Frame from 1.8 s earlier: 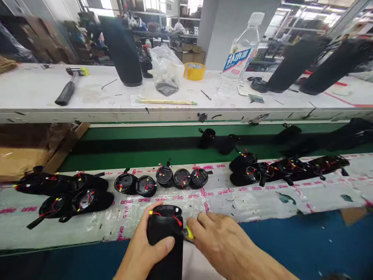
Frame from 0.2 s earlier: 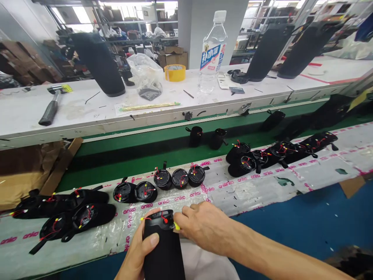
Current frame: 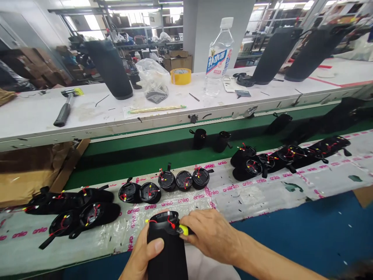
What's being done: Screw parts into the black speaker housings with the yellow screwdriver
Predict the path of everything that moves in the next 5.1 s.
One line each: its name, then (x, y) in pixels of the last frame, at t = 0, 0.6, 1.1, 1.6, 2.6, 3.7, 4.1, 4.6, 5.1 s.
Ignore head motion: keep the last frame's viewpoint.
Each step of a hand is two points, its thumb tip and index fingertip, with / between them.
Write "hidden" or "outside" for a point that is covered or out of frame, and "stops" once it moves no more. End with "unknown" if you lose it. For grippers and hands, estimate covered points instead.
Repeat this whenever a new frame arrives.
yellow and black hand tool: (184, 230) (185, 241) (181, 242) (181, 246) hidden hidden (185, 241) (190, 242) (191, 245)
black speaker housing: (166, 247) (162, 245) (160, 247) (160, 248) (137, 249) (156, 252) (156, 263) (159, 264) (162, 263)
left hand: (160, 233)/(166, 212) (161, 233)/(154, 209) (165, 236)/(151, 213) (168, 238)/(150, 218) (129, 232)/(121, 214) (147, 242)/(154, 213) (151, 253)/(160, 220) (159, 262)/(164, 222) (169, 254)/(166, 220)
right hand: (180, 236)/(182, 225) (184, 242)/(182, 238) (182, 244)/(180, 244) (187, 249)/(184, 248) unknown

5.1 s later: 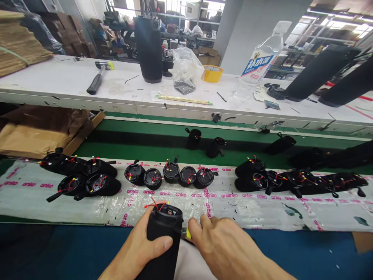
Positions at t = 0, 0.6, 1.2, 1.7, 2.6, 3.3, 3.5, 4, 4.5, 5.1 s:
yellow and black hand tool: (188, 233) (184, 226) (185, 231) (184, 236) (184, 236) (190, 222) (187, 224) (185, 227) (183, 229) (184, 231)
left hand: (172, 234)/(169, 205) (162, 230)/(170, 206) (164, 238)/(169, 207) (162, 244)/(166, 207) (170, 239)/(167, 205) (158, 228)/(166, 202) (155, 225)/(166, 206) (169, 236)/(172, 206) (171, 235)/(166, 208) (173, 236)/(165, 207)
right hand: (207, 239)/(195, 236) (185, 229)/(188, 226) (185, 232)/(186, 231) (191, 237)/(186, 232) (204, 242)/(193, 239) (188, 222)/(187, 225) (186, 226)/(185, 225) (187, 228)/(184, 227) (188, 230)/(184, 229) (187, 234)/(188, 234)

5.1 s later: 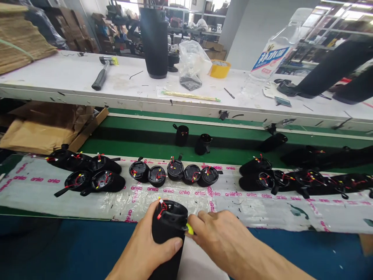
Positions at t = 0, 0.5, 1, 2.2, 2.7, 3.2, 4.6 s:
yellow and black hand tool: (189, 229) (189, 226) (189, 227) (207, 190) (192, 141) (216, 152) (205, 232)
black speaker housing: (168, 237) (168, 233) (169, 235) (169, 202) (173, 191) (172, 188) (172, 188)
black speaker housing: (202, 144) (202, 144) (202, 144) (202, 144) (190, 140) (199, 138) hidden
left hand: (180, 234)/(171, 205) (182, 232)/(171, 203) (177, 234)/(169, 201) (169, 208)/(165, 189) (168, 202)/(162, 185) (160, 198)/(158, 182) (187, 237)/(187, 202)
right hand: (193, 232)/(193, 232) (185, 230)/(190, 227) (191, 228)/(191, 228) (202, 192)/(201, 191) (191, 146)/(193, 141) (216, 152)/(209, 149) (202, 233)/(208, 232)

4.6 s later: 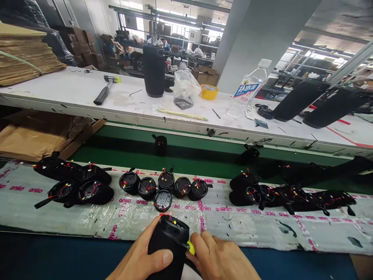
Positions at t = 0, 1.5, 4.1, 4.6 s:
yellow and black hand tool: (191, 247) (193, 227) (155, 153) (195, 197)
black speaker housing: (169, 247) (164, 242) (132, 206) (132, 206)
black speaker housing: (161, 145) (161, 145) (139, 152) (162, 216)
left hand: (170, 250)/(174, 214) (161, 241)/(172, 211) (101, 202)/(99, 187) (160, 222)/(172, 194)
right hand: (187, 249)/(193, 247) (185, 226)/(180, 216) (150, 157)/(149, 156) (185, 209)/(180, 194)

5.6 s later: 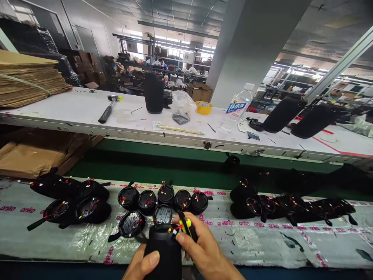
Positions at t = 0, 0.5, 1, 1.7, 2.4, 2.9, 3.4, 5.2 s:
yellow and black hand tool: (186, 226) (172, 254) (172, 257) (167, 260) (168, 262) (169, 263) (173, 261) (178, 266)
black speaker housing: (163, 252) (158, 255) (152, 258) (146, 259) (145, 267) (145, 273) (148, 270) (148, 268)
right hand: (182, 232)/(179, 223) (172, 260)/(171, 254) (171, 259)/(173, 260) (167, 266)/(169, 264) unknown

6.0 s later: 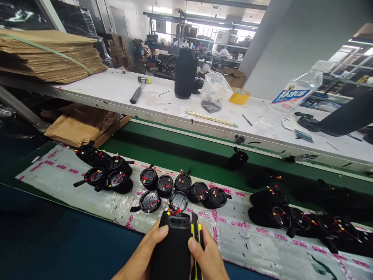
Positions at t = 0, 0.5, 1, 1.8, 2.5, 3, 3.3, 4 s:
yellow and black hand tool: (195, 236) (209, 238) (185, 241) (178, 244) (187, 246) (200, 255) (218, 250) (278, 232)
black speaker housing: (173, 247) (166, 245) (165, 247) (160, 247) (163, 245) (166, 233) (188, 226) (202, 209)
left hand: (170, 228)/(179, 215) (170, 233)/(175, 211) (173, 232)/(170, 215) (171, 233)/(155, 215) (167, 220)/(161, 209) (180, 228)/(165, 203) (195, 239)/(186, 204) (204, 216)/(206, 202)
right hand: (191, 236)/(183, 222) (200, 240)/(200, 228) (188, 248)/(185, 246) (184, 251)/(179, 251) (185, 250)/(182, 241) (190, 255)/(189, 254) unknown

